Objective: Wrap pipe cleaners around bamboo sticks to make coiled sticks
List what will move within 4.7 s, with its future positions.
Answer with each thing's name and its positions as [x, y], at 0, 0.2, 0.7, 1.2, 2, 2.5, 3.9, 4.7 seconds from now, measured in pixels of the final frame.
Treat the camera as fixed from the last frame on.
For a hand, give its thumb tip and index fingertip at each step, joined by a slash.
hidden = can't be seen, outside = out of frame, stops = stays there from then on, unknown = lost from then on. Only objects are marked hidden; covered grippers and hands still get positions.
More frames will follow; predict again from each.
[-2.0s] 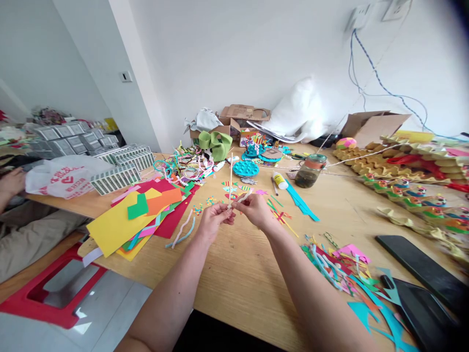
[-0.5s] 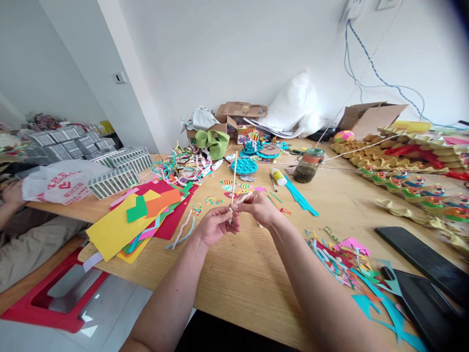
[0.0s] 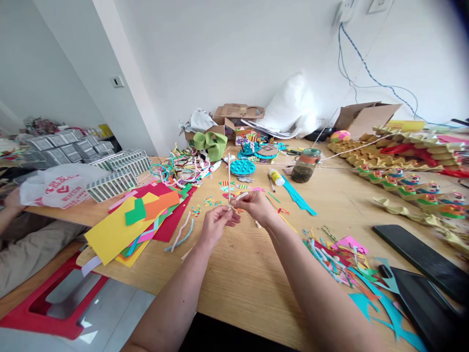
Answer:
cream pipe cleaner: [232, 205] [232, 209] [230, 205] [230, 204] [233, 209] [230, 207] [232, 207] [235, 214]
left hand: [234, 210]/[235, 213] [234, 213]/[237, 218] [237, 212]/[234, 213] [234, 210]/[232, 211] [238, 215]/[233, 208] [234, 210]/[227, 206] [236, 213]/[231, 213] [237, 215]/[236, 214]

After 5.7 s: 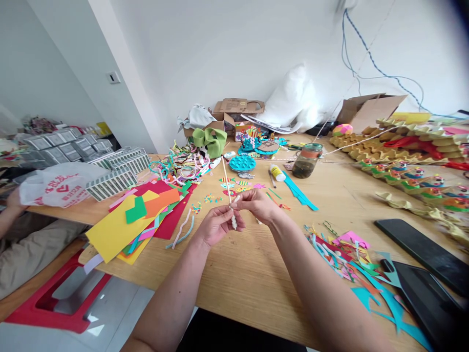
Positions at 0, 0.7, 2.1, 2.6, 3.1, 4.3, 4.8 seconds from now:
cream pipe cleaner: [234, 218] [232, 217] [234, 221] [234, 219] [233, 226] [226, 207] [224, 212]
left hand: [234, 212]/[238, 216] [234, 209]/[235, 212] [235, 212]/[239, 218] [236, 211]/[239, 214] [235, 215]/[238, 221] [228, 206]/[226, 207] [227, 204]/[226, 208]

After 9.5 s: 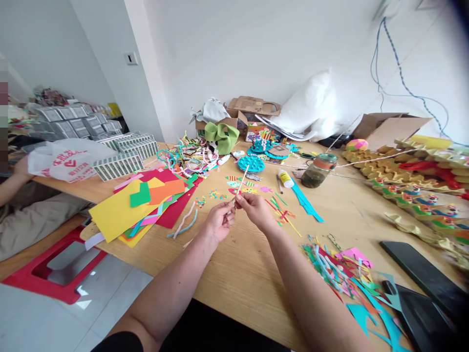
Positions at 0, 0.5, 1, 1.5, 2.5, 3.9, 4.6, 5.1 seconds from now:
bamboo stick: [238, 192] [238, 193] [239, 195] [241, 194] [245, 194] [242, 193] [267, 186] [242, 237]
cream pipe cleaner: [232, 206] [232, 207] [230, 213] [233, 211] [237, 207] [235, 207] [242, 213] [223, 201]
left hand: [236, 204]/[233, 206] [236, 204]/[230, 209] [233, 201]/[234, 206] [237, 203]/[236, 207] [239, 205]/[238, 211] [239, 203]/[238, 211] [245, 211]/[247, 218] [225, 196]/[222, 192]
right hand: [236, 196]/[235, 206] [233, 197]/[237, 207] [234, 196]/[240, 207] [235, 196]/[241, 207] [234, 200]/[240, 208] [235, 197]/[238, 207] [270, 178]/[264, 187] [234, 231]/[243, 233]

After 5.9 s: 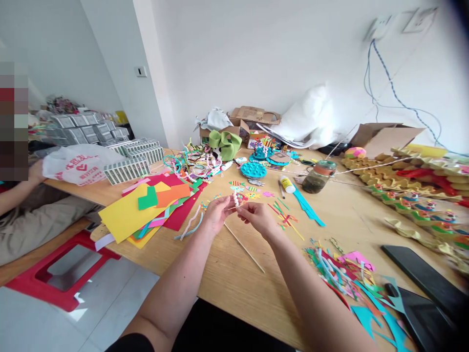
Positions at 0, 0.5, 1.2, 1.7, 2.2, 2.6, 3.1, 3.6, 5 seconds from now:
cream pipe cleaner: [236, 200] [242, 212] [245, 215] [243, 214] [243, 215] [241, 217] [239, 218] stops
left hand: [232, 198]/[236, 199] [245, 210]/[246, 211] [247, 212]/[249, 213] [248, 211]/[246, 214] [249, 215]/[248, 217] [248, 213]/[247, 215] [245, 212]/[244, 214] stops
right hand: [237, 209]/[239, 215] [242, 223]/[242, 225] [246, 224]/[247, 230] [244, 226]/[244, 232] [244, 226]/[243, 232] [242, 229]/[242, 234] [242, 231]/[242, 236] [250, 220]/[243, 230] [243, 234]/[245, 238]

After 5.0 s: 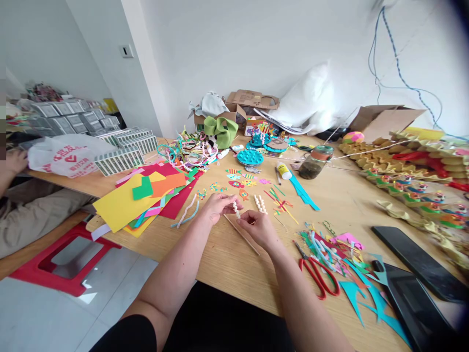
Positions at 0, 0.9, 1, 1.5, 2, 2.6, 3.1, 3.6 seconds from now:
cream pipe cleaner: [236, 208] [242, 201] [241, 202] [240, 201] [242, 198] [239, 197] stops
left hand: [239, 197]/[239, 202] [245, 205]/[245, 208] [246, 206]/[244, 207] [245, 204]/[242, 206] [249, 206]/[248, 208] [248, 204]/[243, 207] [250, 206]/[246, 207] [247, 200]/[243, 205]
right hand: [238, 220]/[241, 224] [241, 215]/[243, 220] [241, 213]/[242, 220] [242, 211]/[242, 217] [248, 208]/[246, 213] [243, 208]/[244, 211] [246, 209]/[246, 212] [250, 207]/[249, 206]

